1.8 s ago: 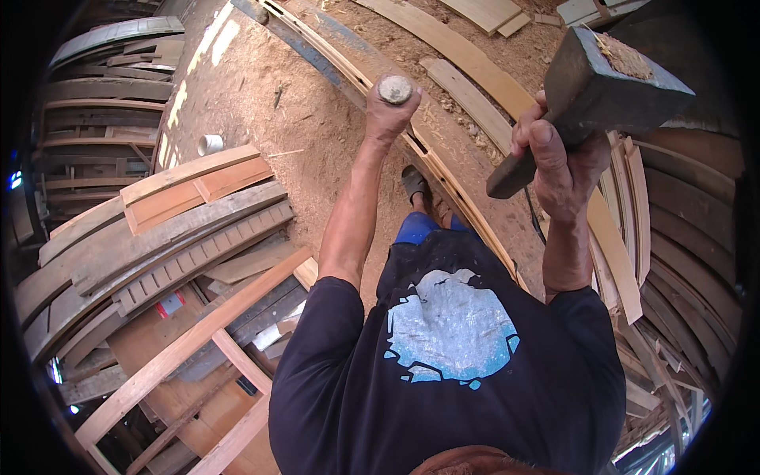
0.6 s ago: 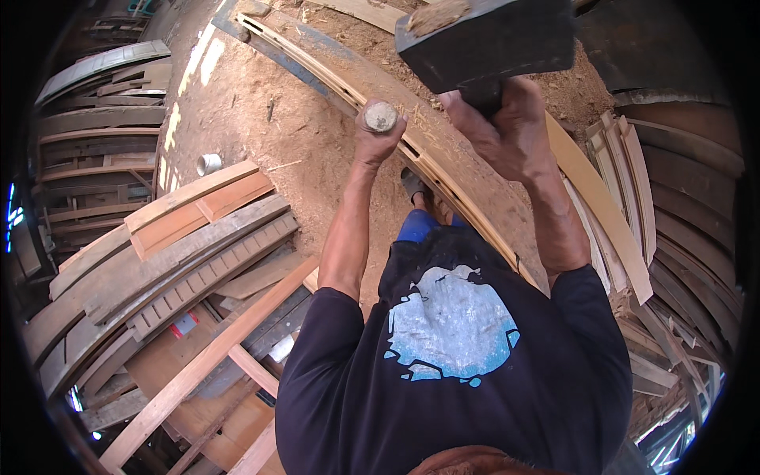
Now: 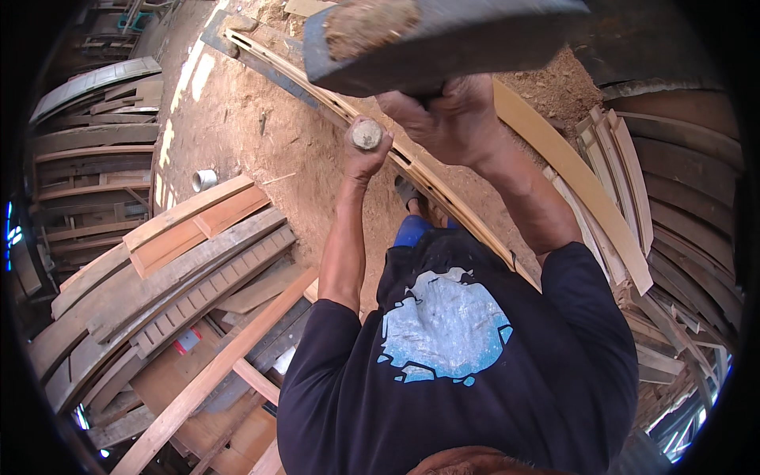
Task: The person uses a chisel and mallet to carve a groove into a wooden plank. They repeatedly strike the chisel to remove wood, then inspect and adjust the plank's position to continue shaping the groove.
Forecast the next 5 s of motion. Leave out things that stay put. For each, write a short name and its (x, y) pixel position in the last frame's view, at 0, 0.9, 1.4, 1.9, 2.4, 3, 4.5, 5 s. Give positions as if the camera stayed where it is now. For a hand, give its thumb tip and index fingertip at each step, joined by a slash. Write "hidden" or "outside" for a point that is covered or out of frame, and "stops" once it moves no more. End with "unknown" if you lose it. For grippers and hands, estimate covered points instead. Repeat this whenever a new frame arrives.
dark steel hatchet used as a mallet: (433, 50) (406, 125) (523, 95) (543, 71) (431, 89) (417, 107) (416, 110) (409, 127)
chisel with worn pale handle end: (367, 137) (361, 132) (379, 103) (381, 103) (404, 113) (386, 135) (389, 130) (392, 146)
left hand: (392, 134)/(379, 126) (388, 130)/(377, 123) (402, 102)/(389, 98) (403, 103)/(391, 98) (423, 113)/(418, 100) (409, 127)/(399, 114) (412, 121)/(404, 110) (414, 134)/(405, 122)
right hand: (380, 108)/(382, 89) (416, 162)/(410, 139) (477, 129)/(483, 120) (490, 99)/(499, 100) (444, 114)/(447, 93) (431, 122)/(430, 105) (428, 119)/(428, 103) (419, 133)/(429, 123)

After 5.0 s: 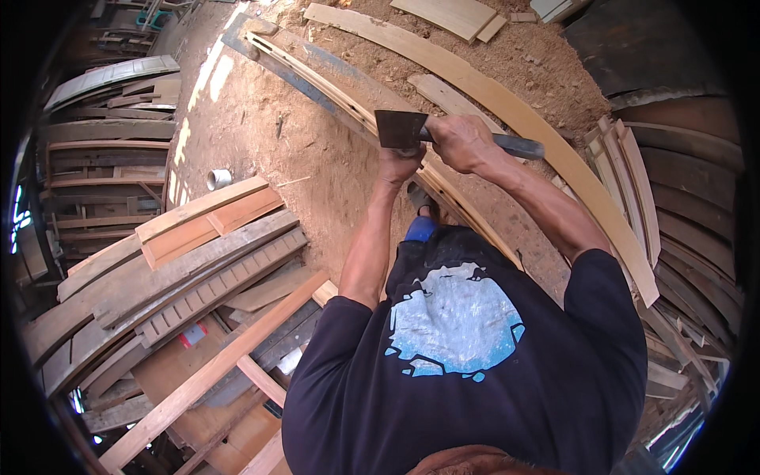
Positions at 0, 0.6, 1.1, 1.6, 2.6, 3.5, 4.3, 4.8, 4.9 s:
dark steel hatchet used as a mallet: (422, 132) (416, 137) (452, 67) (441, 70) (464, 57) (435, 106) (417, 84) (425, 77) (417, 126)
chisel with worn pale handle end: (405, 151) (410, 164) (390, 124) (411, 118) (395, 115) (405, 138) (406, 147) (399, 139) (396, 153)
left hand: (426, 140)/(418, 128) (425, 159)/(417, 147) (411, 121)/(402, 120) (429, 120)/(422, 111) (417, 117)/(411, 117) (426, 134)/(420, 122) (426, 145)/(416, 139) (422, 136)/(413, 131) (422, 142)/(414, 131)
right hand: (430, 138)/(440, 128) (433, 147)/(433, 136) (434, 110)/(441, 103) (445, 109)/(448, 96) (452, 101)/(456, 89) (448, 142)/(450, 130) (431, 123)/(438, 110) (430, 121)/(434, 106) (431, 140)/(431, 123)

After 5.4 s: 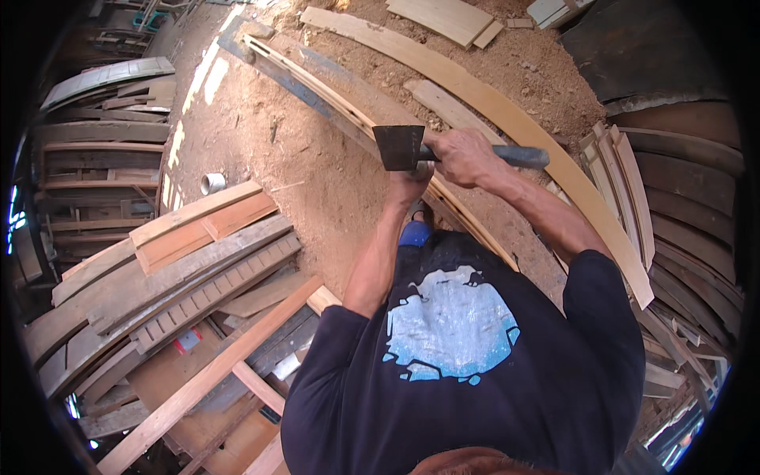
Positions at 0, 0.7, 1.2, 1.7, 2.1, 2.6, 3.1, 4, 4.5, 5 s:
dark steel hatchet used as a mallet: (418, 150) (421, 127) (460, 77) (498, 56) (451, 78) (428, 115) (467, 71) (411, 111) (419, 129) (417, 145)
chisel with worn pale handle end: (418, 172) (404, 160) (392, 132) (398, 124) (410, 130) (413, 145) (382, 124) (386, 144) (405, 155) (412, 168)
left hand: (429, 161)/(420, 147) (426, 156)/(416, 147) (418, 129)/(405, 127) (422, 123)/(409, 121) (431, 128)/(423, 121) (432, 142)/(424, 128) (407, 118)/(394, 119) (412, 137)/(403, 124) (425, 150)/(416, 138) (425, 160)/(417, 145)
right hand: (434, 158)/(432, 143) (434, 142)/(442, 135) (451, 120)/(452, 103) (465, 95)/(473, 89) (444, 120)/(444, 103) (444, 141)/(445, 127) (451, 113)/(453, 97) (432, 143)/(428, 122) (434, 147)/(439, 136) (433, 158)/(434, 141)

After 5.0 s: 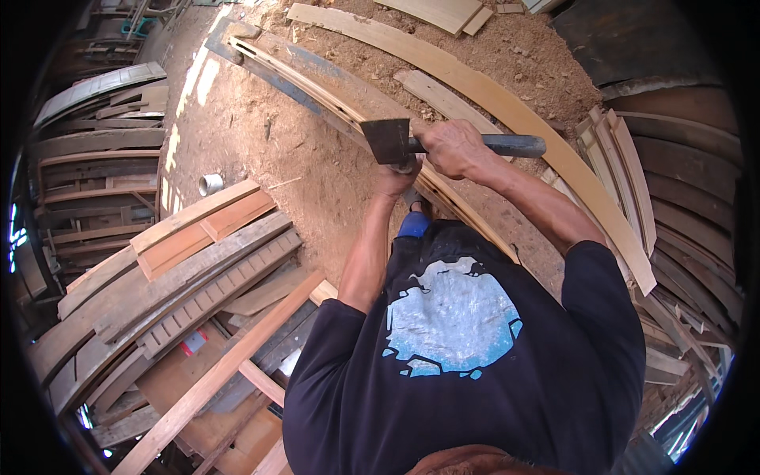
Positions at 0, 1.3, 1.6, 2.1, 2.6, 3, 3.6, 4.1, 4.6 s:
dark steel hatchet used as a mallet: (406, 144) (414, 149) (412, 149) (441, 109) (476, 81) (407, 136) (402, 130) (465, 149) (506, 155)
chisel with worn pale handle end: (404, 166) (410, 174) (404, 165) (375, 133) (376, 130) (396, 158) (396, 158) (427, 177) (533, 261)
left hand: (417, 158)/(408, 143) (424, 162)/(414, 145) (420, 161)/(415, 148) (400, 128)/(387, 127) (401, 127)/(386, 127) (413, 145)/(407, 133) (415, 158)/(410, 147) (450, 170)/(433, 158) (435, 358)/(534, 295)
right hand: (423, 156)/(423, 139) (424, 165)/(430, 154) (420, 161)/(419, 145) (431, 152)/(437, 128) (438, 125)/(445, 104) (421, 148)/(421, 132) (415, 156)/(420, 142) (450, 165)/(448, 156) (501, 180)/(500, 162)

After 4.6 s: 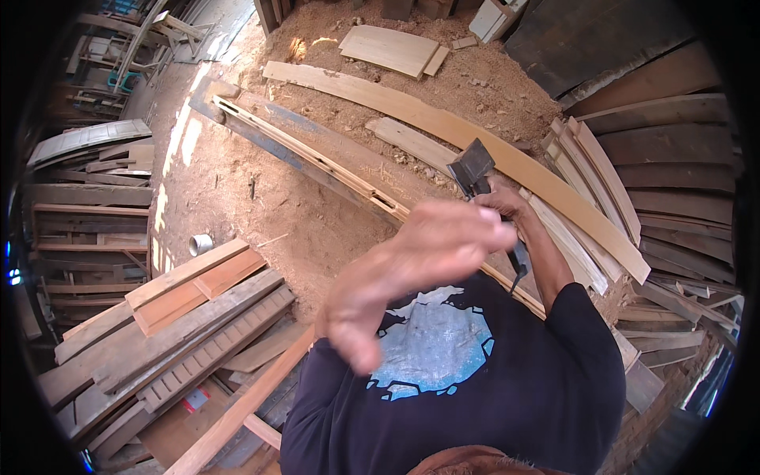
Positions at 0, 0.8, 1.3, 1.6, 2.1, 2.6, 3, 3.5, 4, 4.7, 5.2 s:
dark steel hatchet used as a mallet: (477, 180) (478, 190) (479, 194) (476, 194) (456, 180) (504, 218) (498, 224) (497, 219) (507, 189) (423, 135) (375, 94)
chisel with worn pale handle end: (518, 275) hidden hidden hidden hidden (521, 245) (524, 243) (527, 240) (531, 237) (347, 175) (337, 160)
left hand: (419, 348)/(499, 276) (426, 443)/(506, 420) (412, 289)/(463, 290) (406, 237)/(395, 243) (385, 203)/(383, 211) (379, 204)/(378, 209) (391, 222)/(376, 213) (413, 228)/(403, 215) (479, 249)/(487, 223) (376, 162)/(367, 163) (350, 157)/(342, 151)
right hand: (475, 204)/(473, 189) (480, 226)/(487, 213) (485, 220)/(489, 210) (490, 207)/(492, 198) (470, 192)/(469, 185) (514, 229)/(515, 224) (510, 231)/(509, 228) (507, 227)/(508, 221) (515, 205)/(517, 199) (413, 159)/(418, 157) (353, 139)/(363, 127)

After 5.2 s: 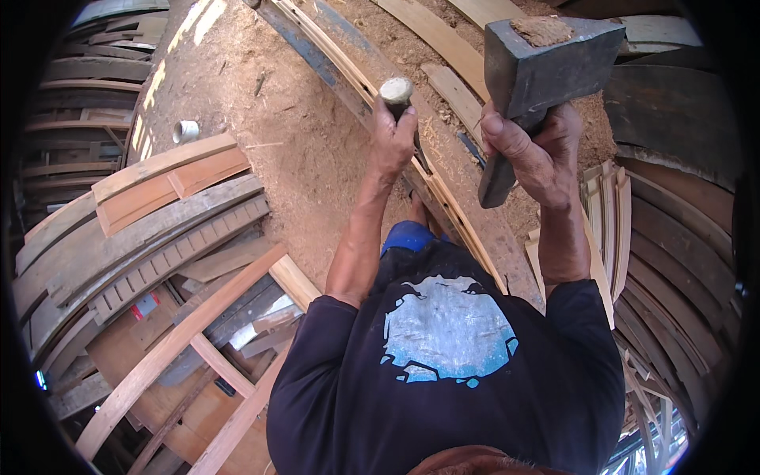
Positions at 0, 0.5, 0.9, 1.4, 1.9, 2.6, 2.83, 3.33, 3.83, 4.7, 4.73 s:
dark steel hatchet used as a mallet: (540, 81) (556, 74) (606, 85) (448, 110) (484, 129) (518, 207) (522, 207) (512, 164) (615, 193) (466, 141) (471, 140)
chisel with worn pale handle end: (399, 103) (385, 117) (403, 122) (416, 140) (414, 137) (463, 217) (476, 248) (383, 124) (395, 114) (429, 141) (433, 143)
left hand: (419, 108)/(407, 95) (420, 109)/(408, 111) (433, 119)/(424, 118) (443, 138)/(433, 133) (446, 148)/(443, 140) (467, 211)/(470, 203) (478, 241)/(485, 236) (428, 119)/(415, 112) (424, 111)/(416, 115) (454, 142)/(454, 127) (457, 141)/(456, 127)
right hand: (487, 119)/(491, 103) (499, 116)/(503, 97) (527, 105)/(526, 87) (465, 141)/(469, 129) (485, 177)/(490, 157) (488, 210)/(497, 206) (490, 210)/(497, 207) (485, 194)/(490, 185) (549, 208)/(554, 202) (495, 171)/(499, 148) (494, 169)/(498, 148)

